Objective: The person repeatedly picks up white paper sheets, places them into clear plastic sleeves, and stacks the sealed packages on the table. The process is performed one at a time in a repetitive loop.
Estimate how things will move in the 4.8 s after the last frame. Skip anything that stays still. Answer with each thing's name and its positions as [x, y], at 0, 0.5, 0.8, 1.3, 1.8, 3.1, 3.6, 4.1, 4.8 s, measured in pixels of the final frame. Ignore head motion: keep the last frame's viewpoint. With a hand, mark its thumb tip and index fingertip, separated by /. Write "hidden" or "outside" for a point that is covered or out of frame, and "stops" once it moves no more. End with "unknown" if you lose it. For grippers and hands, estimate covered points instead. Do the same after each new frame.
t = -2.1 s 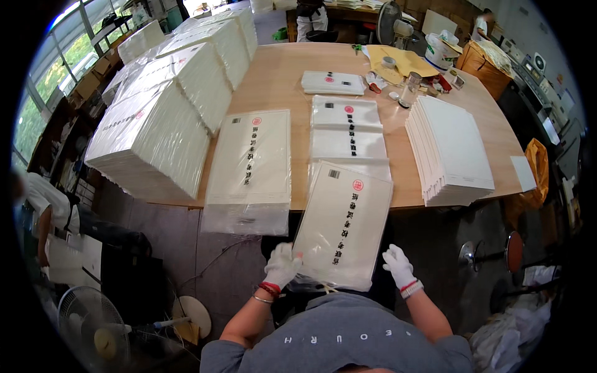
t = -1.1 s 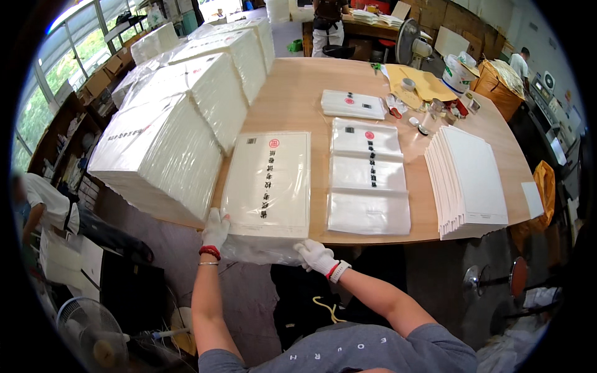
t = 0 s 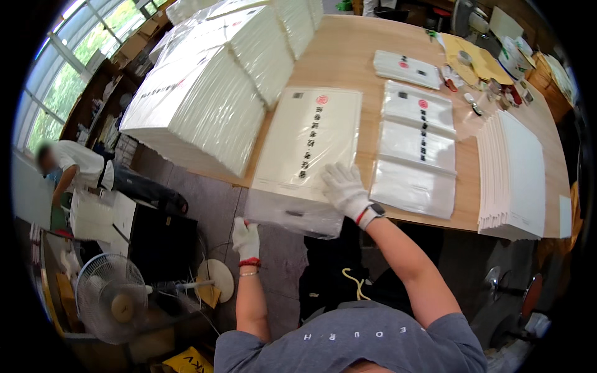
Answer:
printed clear plastic sleeve: [417, 147] [417, 147] [419, 149] [424, 146] [422, 156] [430, 161] [430, 161] [428, 161] [422, 171]
white paper sheet: [523, 173] [523, 173] [523, 173] [523, 173] [523, 173] [494, 216] [490, 219] [446, 230] [402, 235]
left hand: [247, 226]/[244, 224] [408, 200]/[405, 191] [416, 193]/[411, 185] [425, 161]/[422, 167] [428, 137]/[431, 131] [471, 231]/[468, 233] [446, 258]/[464, 231] [458, 188]/[464, 175] [378, 198]/[382, 181]
right hand: [325, 192]/[324, 177] [371, 264]/[370, 258] [408, 260]/[405, 255] [426, 184]/[420, 182] [414, 190]/[423, 180] [485, 268]/[486, 259] [474, 253]/[481, 244] [450, 254]/[457, 245] [447, 219]/[460, 198]

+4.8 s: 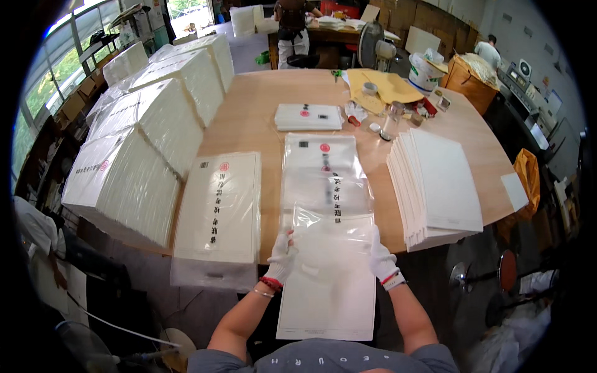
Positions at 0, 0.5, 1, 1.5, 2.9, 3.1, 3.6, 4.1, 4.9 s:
printed clear plastic sleeve: [330, 213] [328, 288] [334, 285] [210, 217] [218, 213] stops
white paper sheet: [328, 275] [328, 287] [335, 278] [210, 209] [219, 206] stops
printed clear plastic sleeve: [322, 156] [322, 156] [322, 156] [322, 156] [325, 193] [326, 198] [326, 206] [322, 208] [320, 199]
white paper sheet: [447, 179] [447, 179] [447, 179] [447, 179] [447, 179] [447, 179] [450, 184] [415, 251] [360, 263]
left hand: [293, 247]/[293, 231] [286, 348]/[288, 342] [304, 343]/[307, 343] [170, 257]/[172, 254] [335, 198]/[337, 198] [338, 199]/[337, 190] [335, 233]/[336, 211] [380, 273]/[381, 269] [344, 225]/[343, 210]
right hand: [371, 249]/[380, 226] [363, 347]/[360, 332] [366, 326]/[358, 319] [242, 272]/[241, 273] [336, 232]/[338, 224] [331, 234]/[329, 224] [426, 219]/[436, 199] [413, 287]/[410, 278] [383, 298]/[384, 288]

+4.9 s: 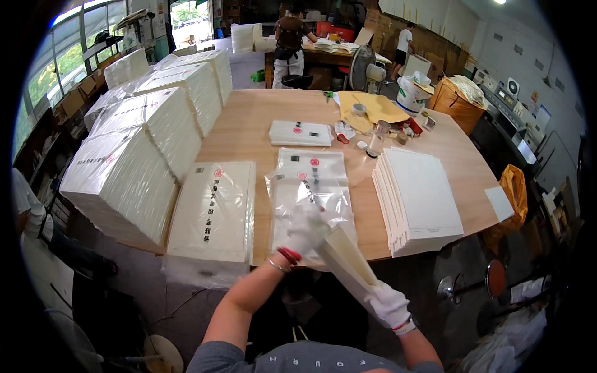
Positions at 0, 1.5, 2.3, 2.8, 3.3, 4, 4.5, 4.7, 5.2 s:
printed clear plastic sleeve: [310, 205] [315, 284] [207, 219] [215, 215] stops
white paper sheet: [347, 263] [315, 281] [207, 212] [216, 209] stops
printed clear plastic sleeve: [312, 165] [312, 165] [312, 165] [312, 165] [316, 201] [317, 205] [318, 218] stops
white paper sheet: [424, 192] [424, 192] [424, 192] [424, 192] [424, 192] [424, 192] [429, 193] [435, 200] [391, 250]
left hand: [332, 229]/[331, 215] [271, 342]/[270, 338] [165, 253]/[167, 254] [303, 249]/[302, 243] [319, 223]/[317, 223] [325, 205]/[324, 191] [335, 262]/[336, 247] [376, 279]/[380, 273] [354, 287]/[352, 261]
right hand: [370, 297]/[370, 288] [360, 341]/[357, 327] [233, 272]/[229, 274] [297, 298]/[293, 298] [326, 248]/[323, 245] [313, 239]/[310, 229] [408, 233]/[413, 223] [419, 230]/[421, 225] [410, 272]/[395, 270]

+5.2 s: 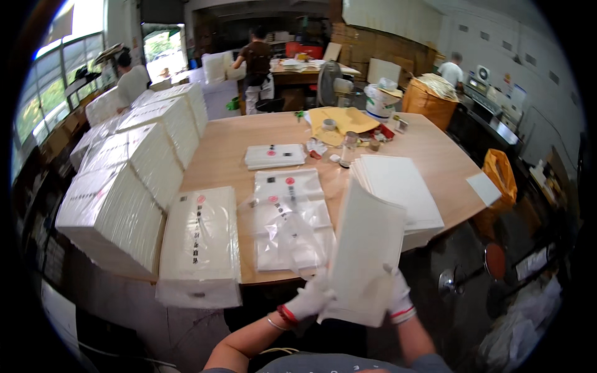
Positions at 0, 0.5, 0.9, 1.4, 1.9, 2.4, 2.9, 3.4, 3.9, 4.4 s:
printed clear plastic sleeve: [291, 228] [281, 227] [292, 233] [295, 243] [299, 299] [298, 288] [189, 240] [199, 241] stops
white paper sheet: [366, 252] [334, 255] [308, 281] [300, 294] [298, 297] [297, 285] [187, 232] [199, 235] stops
printed clear plastic sleeve: [289, 186] [289, 186] [289, 186] [289, 186] [289, 186] [289, 186] [289, 186] [289, 186] [291, 216] [289, 215]
left hand: [335, 290]/[330, 267] [293, 236]/[279, 216] [323, 280]/[325, 261] [266, 282]/[261, 271] [272, 357]/[276, 347] [282, 335]/[283, 332] [153, 278]/[157, 277] [266, 313]/[266, 311] [298, 240]/[294, 243] [281, 214]/[283, 215]
right hand: [391, 269]/[376, 270] [359, 292]/[359, 281] [339, 278]/[349, 263] [337, 276]/[343, 256] [345, 350]/[348, 328] [373, 314]/[364, 314] [226, 289]/[220, 290] [304, 306]/[302, 308] [317, 294]/[312, 295] [325, 250]/[329, 243]

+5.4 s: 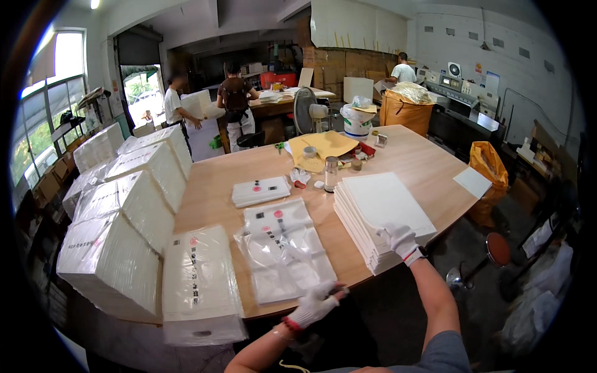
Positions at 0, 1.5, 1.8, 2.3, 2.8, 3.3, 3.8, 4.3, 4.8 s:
printed clear plastic sleeve: [283, 254] [282, 263] [289, 260] [300, 301] [307, 320] [252, 299] [195, 282] stops
white paper sheet: [387, 207] [307, 309] [312, 306] [308, 322] [305, 315] [250, 290] [194, 276] stops
printed clear plastic sleeve: [277, 216] [277, 216] [277, 216] [277, 216] [277, 216] [277, 216] [277, 216] [276, 249] [279, 246]
left hand: [342, 294]/[344, 286] [318, 300]/[317, 285] [274, 289]/[273, 276] [275, 345]/[268, 332] outside [233, 365]/[240, 366] [173, 343]/[174, 340] [290, 278]/[286, 274] [290, 263]/[288, 260]
right hand: [379, 234]/[385, 228] [328, 293]/[342, 276] [333, 275]/[335, 261] [356, 335]/[353, 314] [374, 364]/[363, 356] [300, 323]/[291, 318] [244, 330]/[242, 334] [319, 329]/[317, 330] [294, 262]/[291, 262]

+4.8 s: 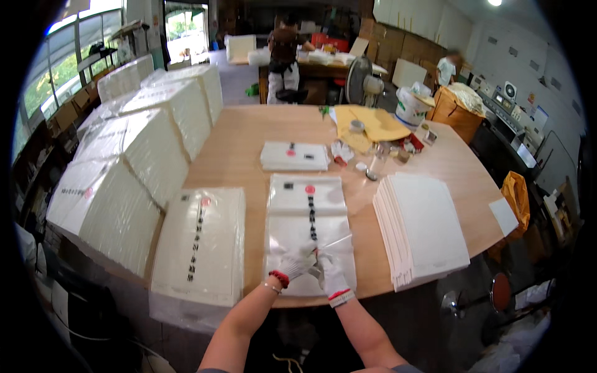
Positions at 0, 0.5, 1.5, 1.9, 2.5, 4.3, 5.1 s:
printed clear plastic sleeve: [309, 233] [323, 244] [316, 260] [316, 260] [309, 254] [307, 251] [314, 324]
white paper sheet: [431, 222] [431, 222] [405, 270] [396, 284] [372, 295] [324, 310] [313, 325]
left hand: [315, 254]/[313, 249] [331, 256]/[333, 235] [379, 303]/[384, 299] [365, 340]/[367, 310] [329, 279]/[333, 273] [309, 294]/[314, 287] [272, 369]/[271, 365]
right hand: [322, 256]/[317, 253] [313, 273]/[314, 267] [382, 333]/[389, 324] [399, 318]/[389, 306] [388, 339]/[393, 331] [350, 268]/[355, 259] [352, 371]/[359, 350]

